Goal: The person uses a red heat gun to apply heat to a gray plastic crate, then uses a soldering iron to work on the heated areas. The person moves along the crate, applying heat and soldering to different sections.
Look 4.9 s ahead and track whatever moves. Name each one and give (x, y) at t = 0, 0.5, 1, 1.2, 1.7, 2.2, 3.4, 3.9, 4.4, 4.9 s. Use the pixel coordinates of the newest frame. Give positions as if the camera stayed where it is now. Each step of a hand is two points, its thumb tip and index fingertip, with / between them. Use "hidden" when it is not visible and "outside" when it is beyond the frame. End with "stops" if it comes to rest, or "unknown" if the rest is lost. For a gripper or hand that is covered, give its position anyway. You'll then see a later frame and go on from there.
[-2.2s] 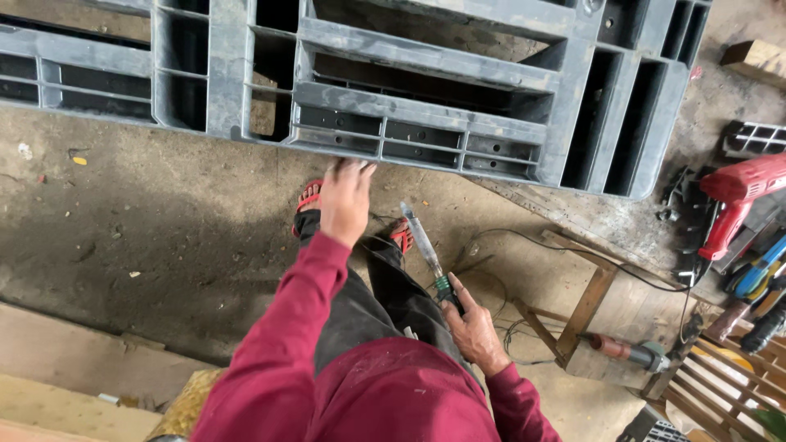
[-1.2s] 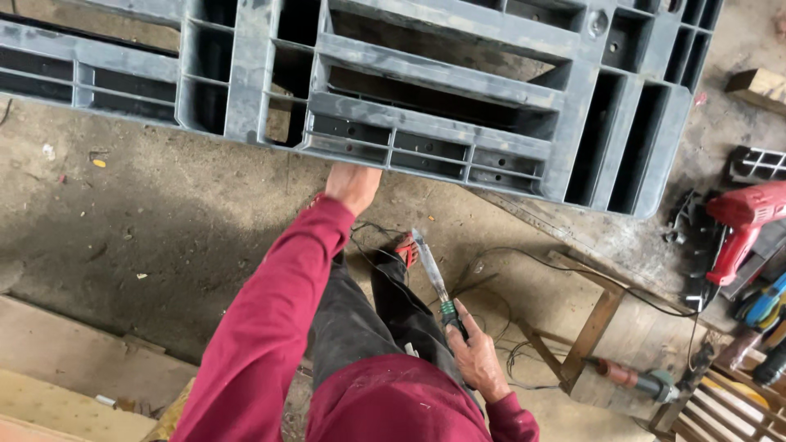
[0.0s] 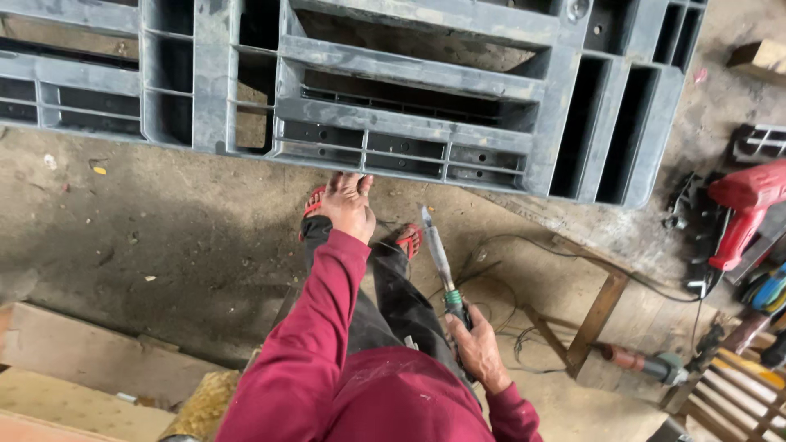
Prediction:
soldering iron with green and black handle: (448, 282) (427, 252) (420, 240) (420, 237) (420, 234) (419, 230) (416, 226) (419, 229) (420, 227) (437, 212)
small crumpled gray rag: hidden (360, 188) (403, 128) (410, 124) (411, 120) (413, 117) (420, 114) stops
left hand: (361, 186)/(368, 168) (358, 190)/(359, 179) (420, 132)/(416, 117) (427, 129)/(422, 115) (428, 123)/(425, 110) (430, 120)/(426, 107) (436, 120)/(433, 106) stops
right hand: (449, 317)/(454, 301) (424, 295)/(439, 265) (415, 279)/(433, 249) (412, 275)/(432, 245) (408, 272)/(434, 242) (407, 269)/(432, 239) (400, 265)/(429, 238) (400, 267)/(432, 243) (405, 267)/(431, 240) (422, 253)/(447, 220)

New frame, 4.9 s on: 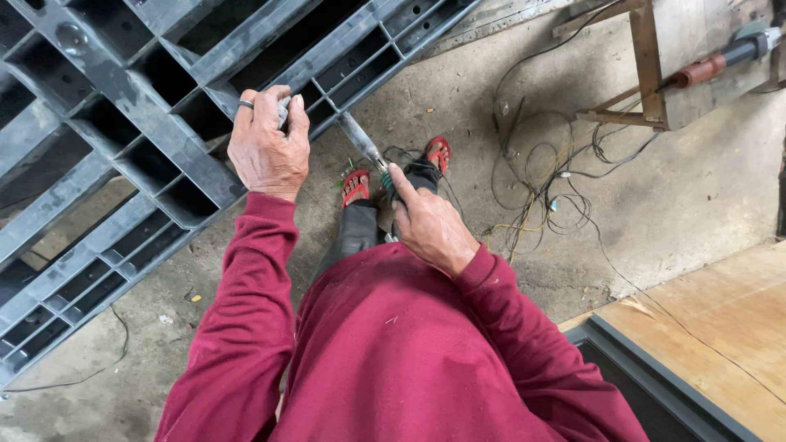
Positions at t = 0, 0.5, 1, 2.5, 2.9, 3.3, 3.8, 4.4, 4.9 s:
soldering iron with green and black handle: (379, 165) (370, 177) (375, 171) (369, 169) (374, 167) (377, 181) (375, 193) (355, 193) (336, 201)
small crumpled gray rag: (282, 109) (280, 110) (280, 108) (278, 107) (282, 107) (282, 110) (276, 108) (278, 100) (304, 112)
left hand: (298, 98)/(283, 92) (296, 99)/(282, 90) (296, 98)/(282, 90) (295, 95)/(281, 88) (296, 97)/(284, 91) (297, 99)/(285, 91) (289, 97)/(277, 91) (298, 96)/(291, 79) (324, 112)/(322, 90)
right hand: (396, 206)/(394, 162) (389, 212)/(388, 169) (390, 212)/(394, 168) (384, 208)/(385, 164) (387, 207)/(391, 164) (394, 223)/(395, 178) (395, 234)/(395, 190) (357, 238)/(373, 197) (327, 239)/(347, 210)

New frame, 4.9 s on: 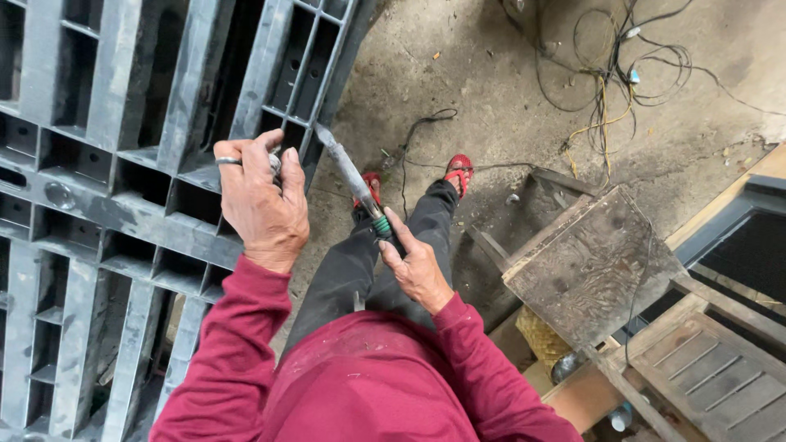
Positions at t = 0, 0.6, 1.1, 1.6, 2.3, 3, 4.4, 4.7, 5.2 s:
soldering iron with green and black handle: (372, 207) (375, 209) (373, 209) (371, 210) (365, 209) (366, 211) (381, 199) (380, 201) (388, 193)
right hand: (381, 247)/(387, 209) (384, 245)/(389, 212) (382, 244)/(387, 210) (384, 246)/(386, 209) (374, 246)/(379, 209) (372, 246)/(381, 211) (391, 239)/(394, 204) (393, 238)/(394, 202) (408, 227)/(402, 189)

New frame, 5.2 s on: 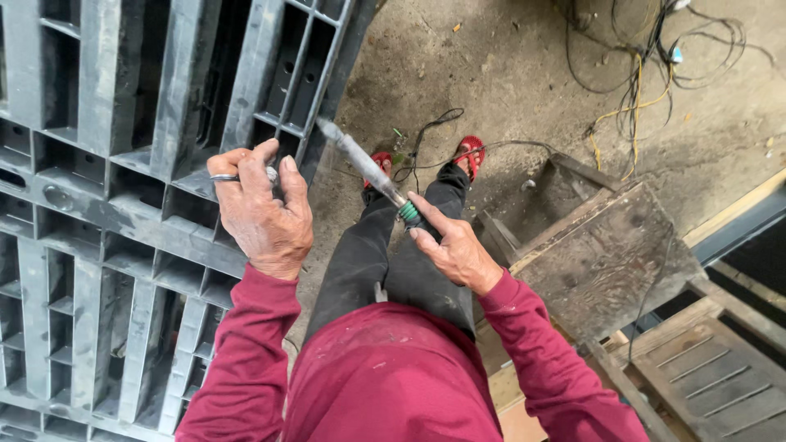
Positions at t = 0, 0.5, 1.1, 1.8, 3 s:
soldering iron with green and black handle: (395, 198) (382, 197) (368, 186) (349, 174) (366, 172)
small crumpled gray rag: (271, 173) (244, 176) stops
left hand: (288, 162)/(271, 143) (257, 166)/(237, 150) (252, 167)/(226, 152) (257, 168)/(231, 154) (258, 165)/(233, 153)
right hand: (415, 236)/(410, 194) (412, 237)/(402, 185) (395, 223)/(387, 170) (381, 216)/(368, 164) (392, 213)/(388, 156)

